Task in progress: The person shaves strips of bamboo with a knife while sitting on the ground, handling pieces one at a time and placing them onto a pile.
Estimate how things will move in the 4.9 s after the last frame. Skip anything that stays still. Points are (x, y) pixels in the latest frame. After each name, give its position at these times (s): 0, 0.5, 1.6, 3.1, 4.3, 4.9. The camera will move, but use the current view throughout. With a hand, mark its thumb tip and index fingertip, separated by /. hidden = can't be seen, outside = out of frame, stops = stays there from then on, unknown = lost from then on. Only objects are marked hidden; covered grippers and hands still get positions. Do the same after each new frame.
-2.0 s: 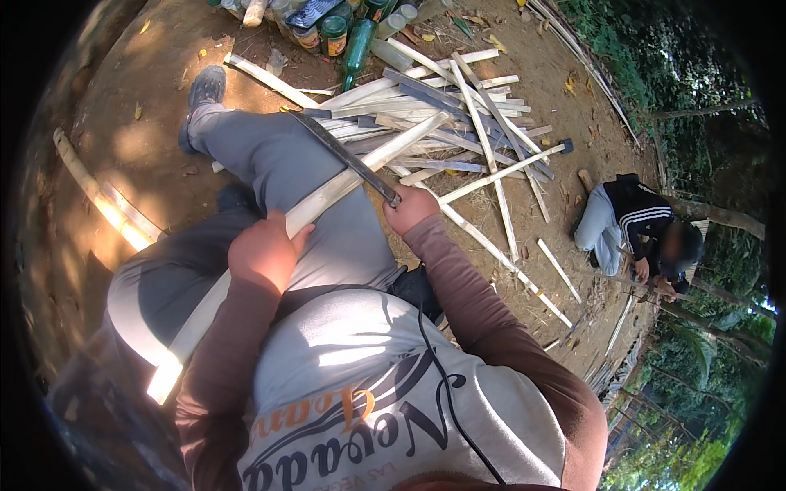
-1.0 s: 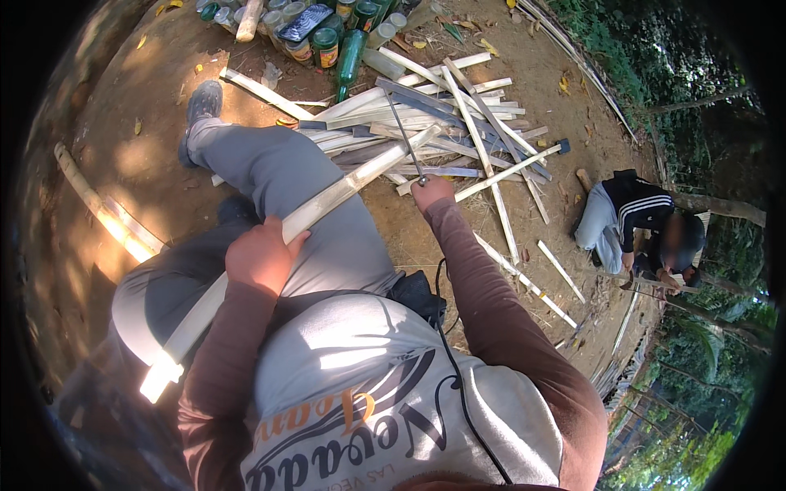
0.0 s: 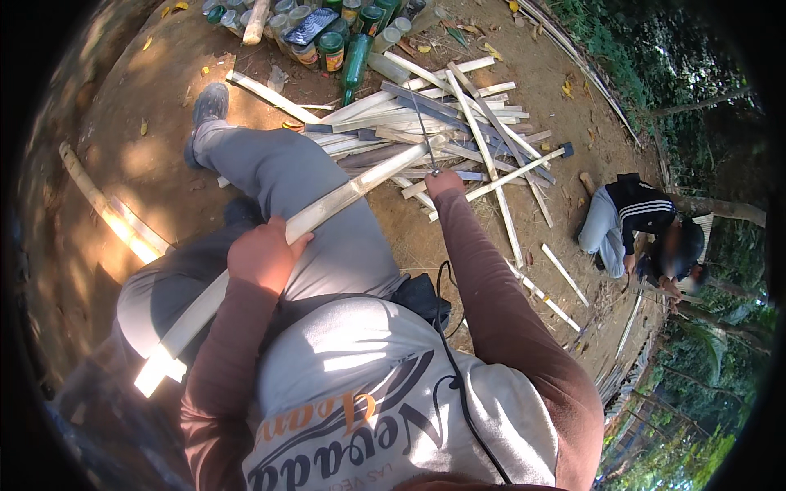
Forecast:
long pale bamboo strip: (301, 223) (293, 228) (288, 233) (288, 230) (283, 232) (278, 241)
long-bladed knife: (424, 131) (428, 137) (383, 159) (432, 152) (406, 138) (407, 152)
left hand: (309, 240)/(278, 238) (301, 240)/(270, 241) (292, 251)/(259, 251) (251, 272)/(219, 273) stops
right hand: (429, 178)/(434, 180) (431, 177)/(432, 179) (413, 191)/(418, 189) (434, 196)/(441, 197) (427, 187)/(434, 189) (434, 188)/(438, 189)

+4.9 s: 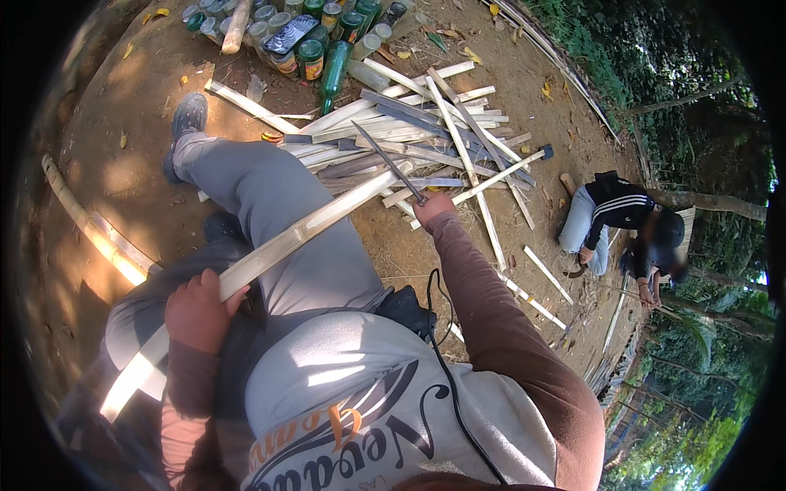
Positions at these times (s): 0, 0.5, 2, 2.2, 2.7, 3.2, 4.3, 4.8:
long pale bamboo strip: (264, 258) (260, 260) (258, 262) (255, 264) (249, 268) (244, 262) (258, 262) (264, 269)
long-bladed knife: (391, 162) (428, 199) (414, 154) (354, 174) (370, 162) (447, 181) (322, 202) (337, 191)
left hand: (242, 287)/(210, 288) (246, 291)/(211, 287) (251, 277)/(232, 284) (248, 278)/(229, 286) (245, 280)/(225, 290) (240, 269)/(208, 272) (254, 272)/(236, 281) (259, 281)/(243, 286)
right hand: (417, 198)/(422, 199) (419, 228)/(422, 233) (426, 203)/(432, 206) (398, 211)/(405, 213) (410, 201)/(416, 201) (449, 217)/(454, 224) (375, 232)/(388, 231) (381, 230)/(390, 229)

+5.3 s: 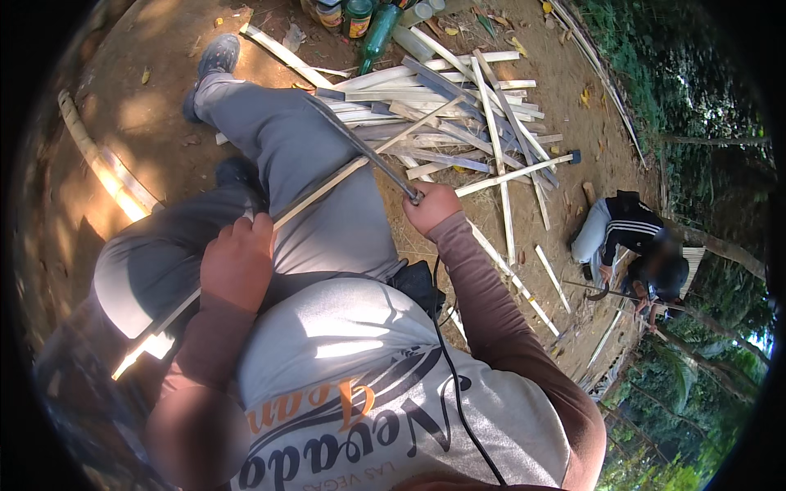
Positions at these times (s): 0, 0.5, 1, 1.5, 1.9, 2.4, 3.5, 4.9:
long pale bamboo strip: (279, 222) (279, 222) (286, 211) (288, 205) (293, 203) (297, 197) (293, 196) (106, 21)
long-bladed knife: (367, 151) (366, 142) (338, 158) (416, 124) (433, 118) (407, 120) (479, 119) (494, 98)
left hand: (268, 235)/(257, 236) (267, 236)/(256, 232) (288, 220)/(269, 223) (303, 207)/(285, 212) (304, 206)/(284, 210) (299, 207)/(280, 211) (295, 206)/(276, 207) unknown
right hand: (403, 198)/(413, 198) (393, 196)/(402, 195) (390, 198)/(399, 196) (423, 181)/(430, 183) (431, 171)/(437, 175) (414, 176)/(421, 179) (461, 158)/(460, 167) (463, 144)/(462, 153)

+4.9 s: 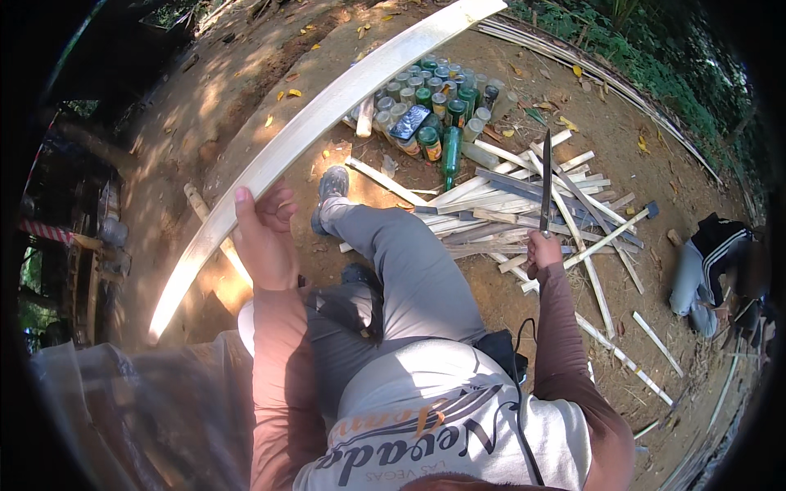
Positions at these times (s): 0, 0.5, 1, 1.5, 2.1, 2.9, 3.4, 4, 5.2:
long pale bamboo strip: (278, 157) (358, 276) (356, 283) (390, 283) (407, 284) (401, 280) stops
long-bladed knife: (547, 184) (585, 194) (502, 200) (481, 224) (451, 251) (473, 241) (501, 227) (475, 233) (490, 235)
left hand: (244, 187)/(266, 174) (382, 257)/(398, 256) (425, 304)/(422, 280) (384, 301)/(364, 291) (409, 298)/(389, 293) (403, 293)/(384, 285) (405, 288)/(387, 278) (398, 291)/(380, 282) (329, 321)/(312, 306)
right hand: (533, 231)/(533, 238) (560, 234)/(561, 246) (503, 255)/(507, 263) (493, 272)/(499, 276) (486, 285)/(491, 286) (494, 278)/(499, 282) (505, 267)/(511, 272) (493, 270)/(499, 272) (496, 276)/(502, 280)

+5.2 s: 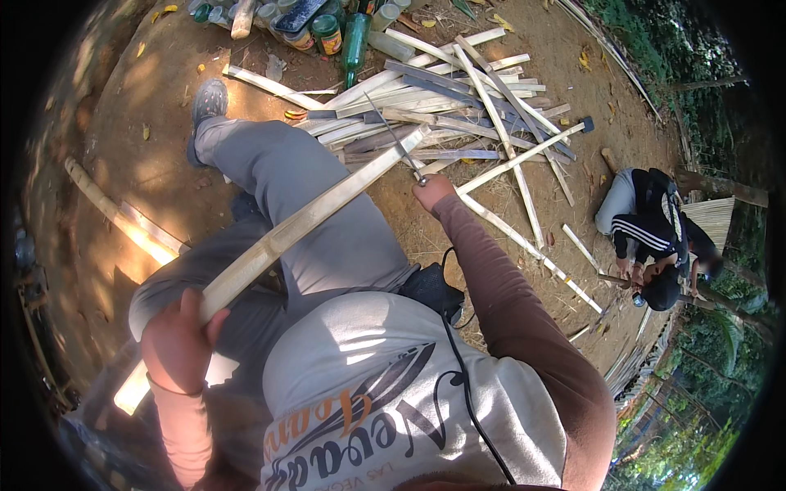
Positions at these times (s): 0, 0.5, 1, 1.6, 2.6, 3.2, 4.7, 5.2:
long pale bamboo strip: (289, 233) (283, 236) (281, 238) (284, 240) (286, 244) (297, 251) (295, 255) (296, 267)
long-bladed knife: (397, 140) (362, 145) (354, 155) (370, 148) (460, 129) (381, 158) (422, 126) (450, 115)
left hand: (219, 315)/(192, 305) (224, 320)/(199, 312) (216, 329)/(192, 321) (219, 330)/(197, 324) (202, 340)/(182, 327) (248, 311)/(218, 303) (249, 304)/(228, 315) (262, 310)/(238, 317)
right hand: (408, 189)/(416, 192) (397, 186)/(402, 188) (396, 192)/(403, 190) (410, 188)/(418, 188) (461, 166)/(469, 168) (419, 202)/(428, 203) (435, 172)/(441, 174) (456, 165)/(462, 170)

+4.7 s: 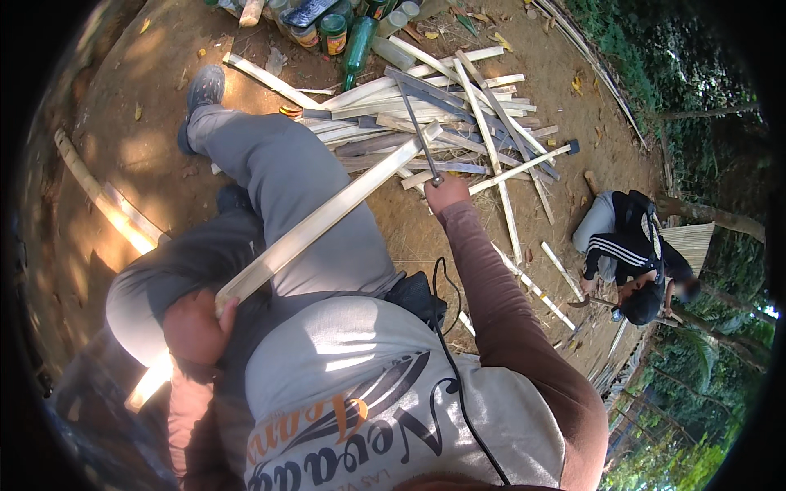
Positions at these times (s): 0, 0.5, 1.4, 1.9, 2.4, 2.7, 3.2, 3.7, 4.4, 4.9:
long pale bamboo strip: (285, 250) (289, 259) (297, 262) (297, 260) (295, 259) (296, 260) (298, 260) (298, 253) (294, 255) (284, 263)
long-bladed knife: (420, 135) (449, 128) (391, 158) (367, 159) (398, 141) (359, 174) (360, 172) (400, 134) (410, 155) (437, 166)
left hand: (234, 297)/(210, 307) (247, 304)/(222, 309) (251, 313)/(238, 322) (257, 305)/(242, 315) (254, 307)/(240, 314) (253, 308)/(240, 315) (255, 307)/(242, 314) (257, 301)/(242, 309) (254, 301)/(236, 306) (237, 295)/(216, 278)
right hand: (428, 182)/(432, 185) (450, 177)/(455, 182) (419, 208)/(426, 209) (401, 209)/(411, 208) (422, 190)/(428, 190) (404, 213)/(410, 212) (403, 215)/(411, 214) (419, 187)/(424, 185) (410, 204)/(416, 212) (426, 203)/(432, 210)

